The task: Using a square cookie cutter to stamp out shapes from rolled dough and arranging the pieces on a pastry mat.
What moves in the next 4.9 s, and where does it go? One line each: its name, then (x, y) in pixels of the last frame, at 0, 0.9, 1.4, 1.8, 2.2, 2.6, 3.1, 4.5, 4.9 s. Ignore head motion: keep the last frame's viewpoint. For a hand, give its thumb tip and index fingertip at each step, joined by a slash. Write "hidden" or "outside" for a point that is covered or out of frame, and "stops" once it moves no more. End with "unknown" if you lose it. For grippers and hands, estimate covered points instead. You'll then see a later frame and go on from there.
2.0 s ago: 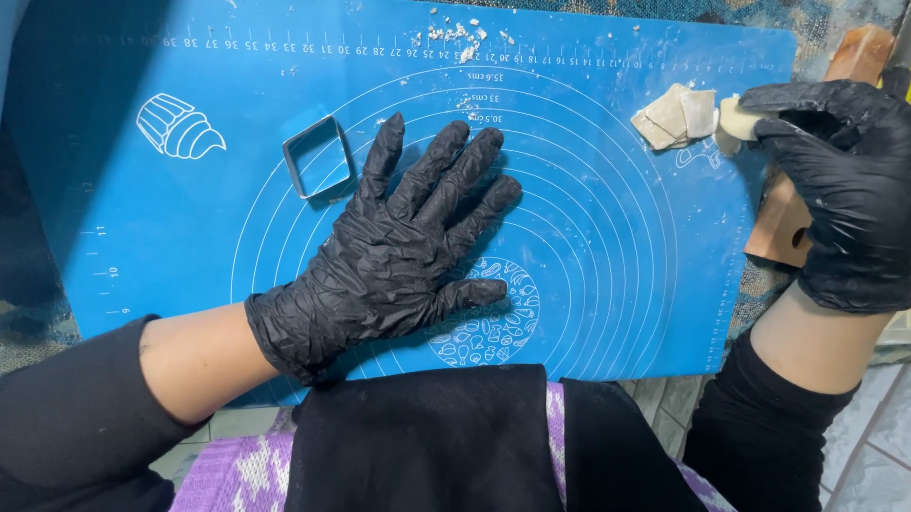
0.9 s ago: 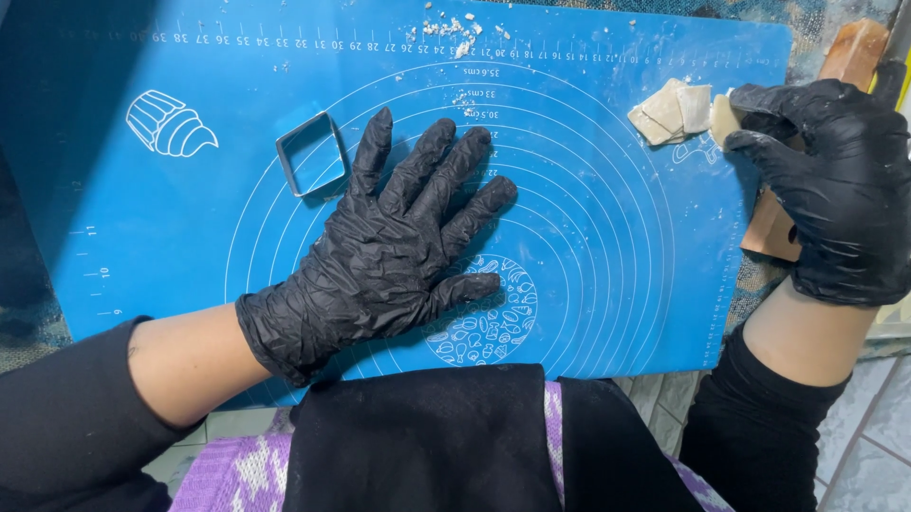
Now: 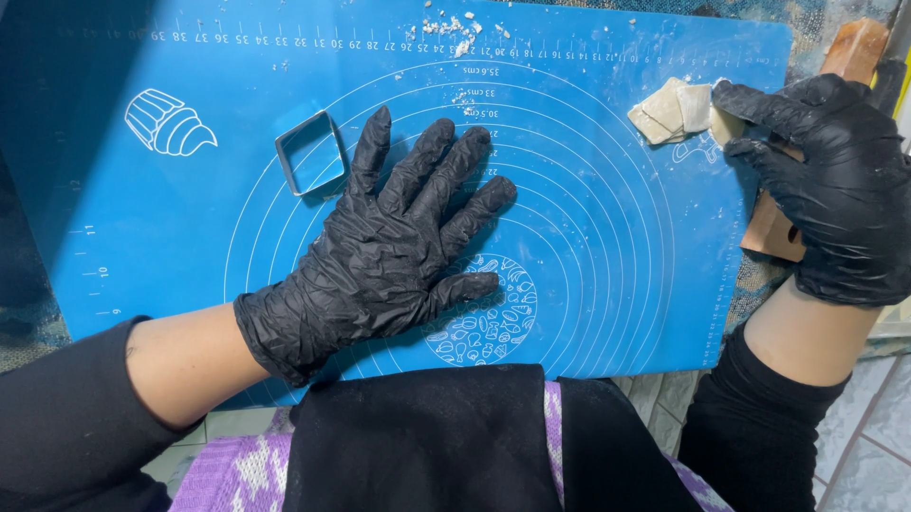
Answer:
square dough piece: (725, 121) (726, 119) (732, 122) (774, 117) (728, 119) (728, 121) (729, 117) (778, 63) (723, 76)
right hand: (737, 135)/(737, 82) (729, 128)/(761, 93) (732, 123)/(770, 121) (789, 131)/(845, 89) (735, 119)/(760, 114) (752, 119)/(776, 81) (720, 137)/(754, 76) (779, 54)/(803, 49) (742, 76)/(739, 52)

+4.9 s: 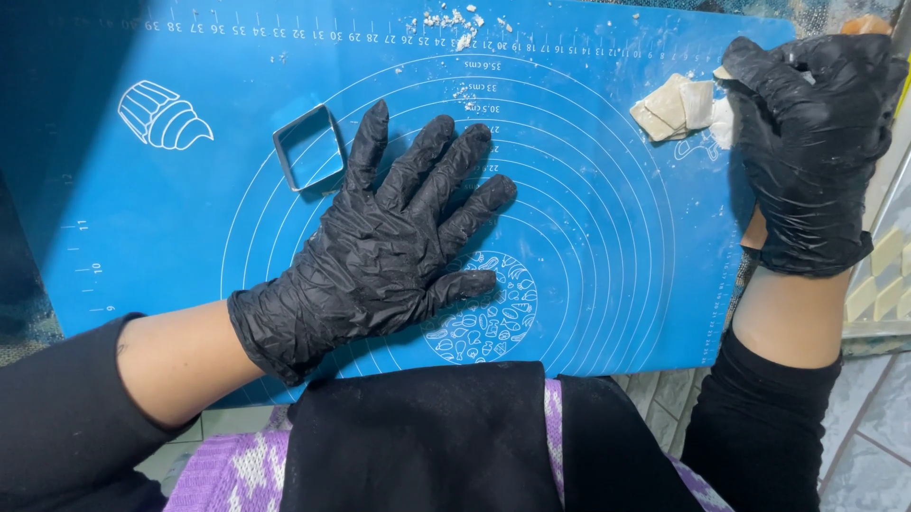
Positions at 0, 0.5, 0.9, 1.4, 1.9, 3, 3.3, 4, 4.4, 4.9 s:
square dough piece: (723, 73) (730, 92) (727, 106) (734, 123) (725, 124) (740, 115) (788, 107) (729, 125) (686, 113) (680, 117)
right hand: (743, 72)/(740, 48) (740, 81)/(744, 75) (741, 117)/(745, 83) (769, 111)/(780, 94) (731, 119)/(747, 101) (755, 105)/(759, 103) (806, 102)/(827, 79) (759, 109)/(793, 82) (762, 135)/(724, 71) (699, 129)/(688, 65)

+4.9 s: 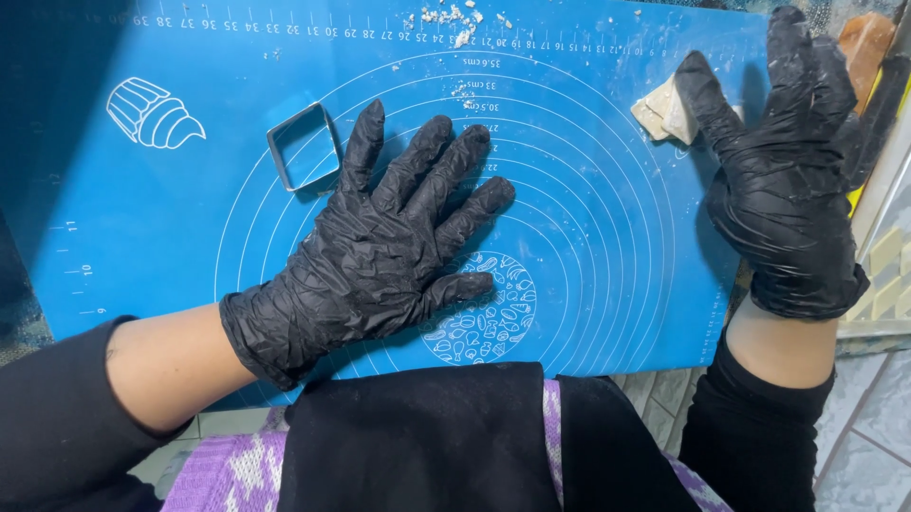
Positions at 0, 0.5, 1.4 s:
right hand: (700, 126)/(689, 62) (707, 138)/(676, 86) (720, 134)/(699, 85)

